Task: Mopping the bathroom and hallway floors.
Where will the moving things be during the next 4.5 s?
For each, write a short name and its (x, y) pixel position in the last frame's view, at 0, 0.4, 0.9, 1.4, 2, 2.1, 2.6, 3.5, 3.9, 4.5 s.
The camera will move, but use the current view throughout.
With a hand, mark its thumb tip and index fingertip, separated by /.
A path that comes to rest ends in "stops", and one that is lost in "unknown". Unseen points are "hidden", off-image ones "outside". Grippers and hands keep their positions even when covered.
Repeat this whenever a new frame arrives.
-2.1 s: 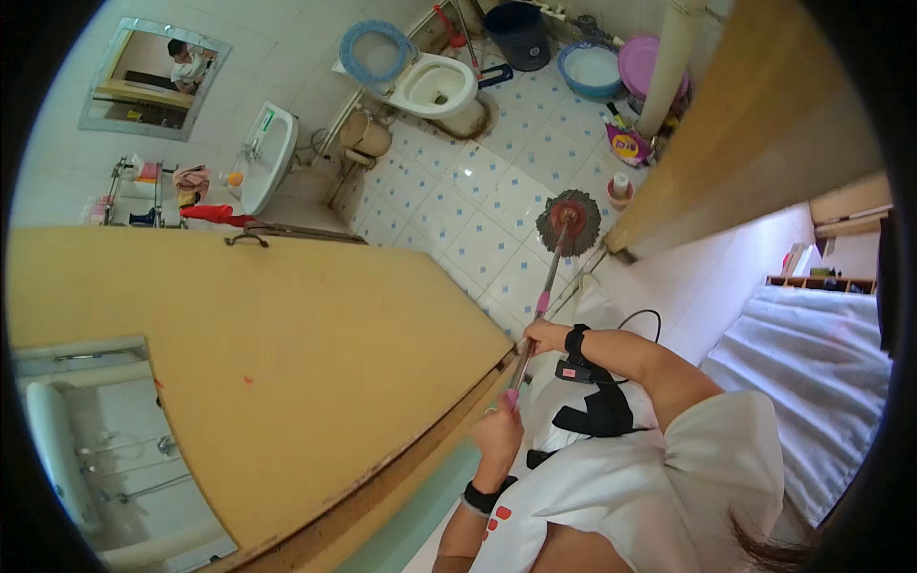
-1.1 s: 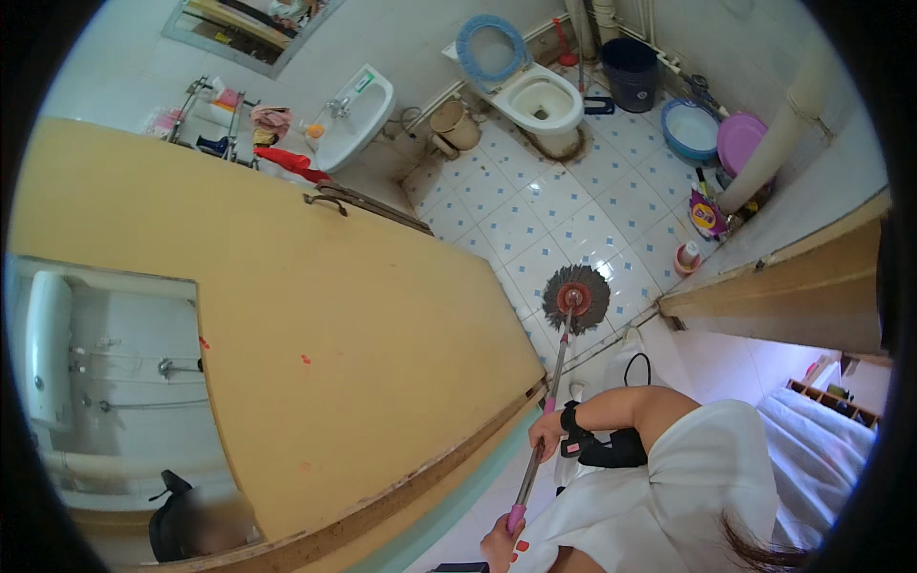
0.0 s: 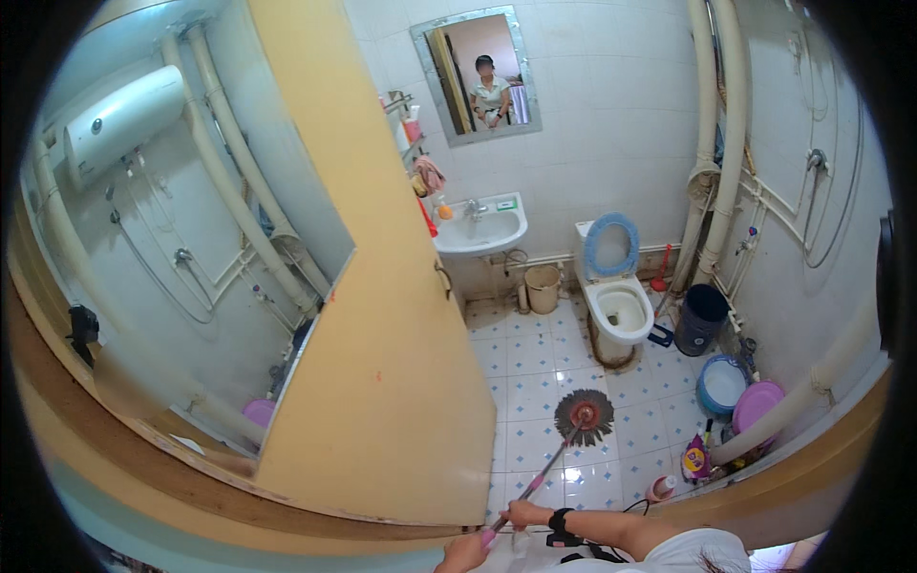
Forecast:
spin mop with pink and steel handle: (583, 417) (561, 445) (587, 388) (598, 394) (590, 439) (601, 430) (658, 403) (542, 458) (553, 410) (570, 391)
left hand: (487, 546)/(487, 538) outside (564, 483)/(559, 484) (518, 526)/(514, 520) (491, 515)/(486, 509) (515, 485)/(510, 481) (598, 483)/(600, 472) outside (500, 508)/(491, 514) (487, 556)/(480, 546)
right hand: (500, 517)/(509, 520) (495, 555)/(491, 547) (560, 482)/(555, 477) (521, 531)/(518, 524) (485, 520)/(481, 518) (505, 491)/(501, 489) (598, 480)/(600, 479) outside (502, 504)/(500, 499) (494, 540)/(494, 535)

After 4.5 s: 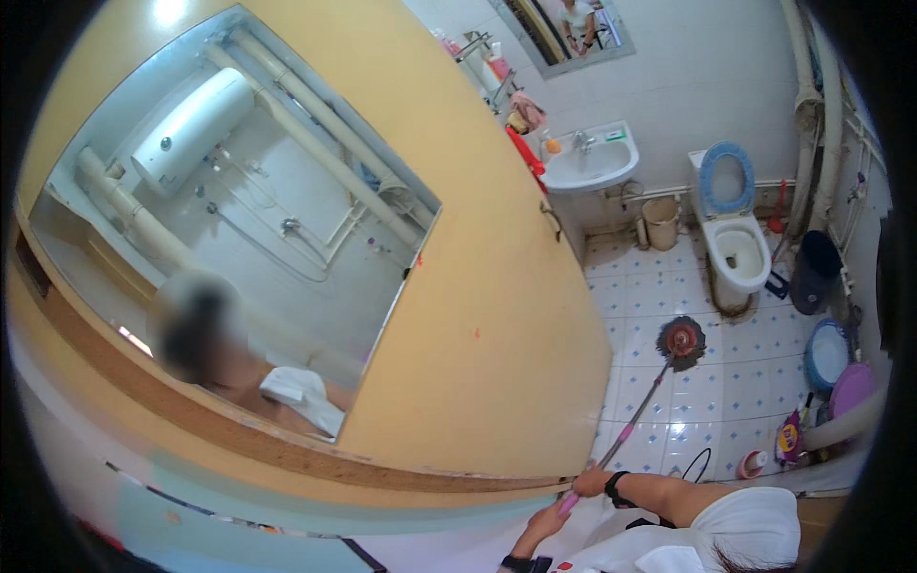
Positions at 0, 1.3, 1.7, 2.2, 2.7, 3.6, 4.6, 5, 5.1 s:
spin mop with pink and steel handle: (681, 344) (746, 349) (710, 415) (714, 418) (759, 397) (736, 419) (730, 429) (766, 426) (775, 428)
left hand: (571, 515)/(567, 503) (629, 489)/(631, 483) (500, 547)/(504, 541) (575, 479)/(573, 474) (652, 495)/(652, 494) (545, 498)/(550, 491) (507, 457)/(511, 455) (592, 448)/(598, 445) (605, 454)/(611, 450)
right hand: (583, 498)/(584, 492) (665, 460)/(665, 459) (562, 531)/(567, 528) (611, 474)/(610, 471) (680, 480)/(678, 478) (597, 490)/(595, 486) (564, 467)/(564, 465) (637, 460)/(636, 455) (647, 462)/(647, 458)

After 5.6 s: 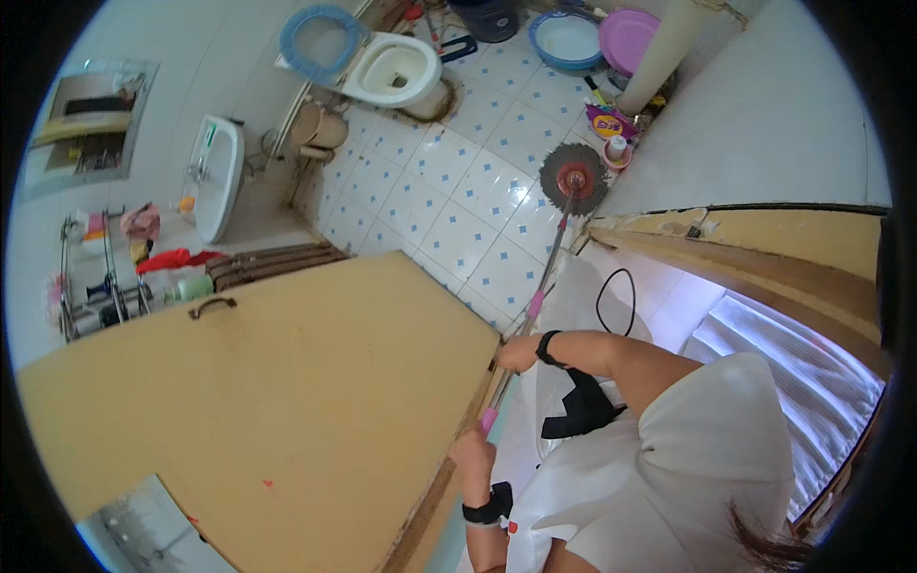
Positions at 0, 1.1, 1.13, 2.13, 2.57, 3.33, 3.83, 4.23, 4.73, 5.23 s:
spin mop with pink and steel handle: (573, 180) (574, 166) (572, 167) (493, 242) (534, 145) (457, 289) (401, 217) (451, 247) (456, 228) (438, 146)
left hand: (479, 439)/(480, 427) (495, 411)/(496, 403) (494, 416)/(495, 408) (457, 501)/(455, 495) (532, 367)/(528, 356) (554, 547)/(549, 548) (499, 406)/(489, 401) (551, 497)/(543, 496) (536, 488)/(531, 486) (513, 352)/(504, 344)
right hand: (519, 366)/(516, 365) (535, 341)/(531, 339) (533, 345)/(529, 343) (482, 426)/(481, 424) (553, 295)/(550, 293) (545, 474)/(545, 474) (471, 347)/(470, 344) (539, 429)/(538, 426) (527, 412)/(524, 412) (502, 282)/(502, 280)

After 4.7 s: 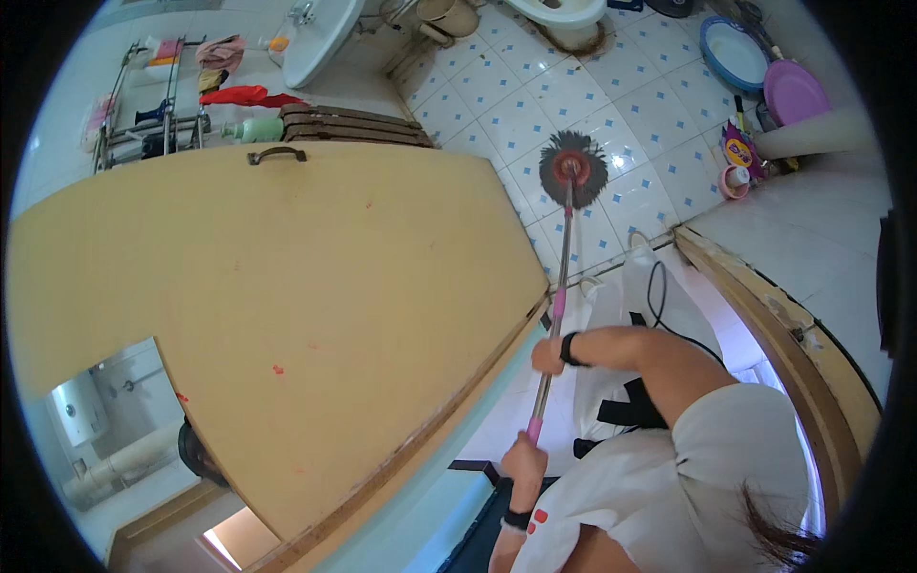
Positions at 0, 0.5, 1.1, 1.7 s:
spin mop with pink and steel handle: (572, 170) (595, 85) (576, 154) (526, 65)
left hand: (527, 458)/(524, 453) (577, 323)/(573, 311) (516, 463)/(512, 461) (500, 273)/(488, 262)
right hand: (552, 380)/(549, 378) (593, 246)/(593, 244) (544, 379)/(545, 377) (522, 217)/(520, 219)

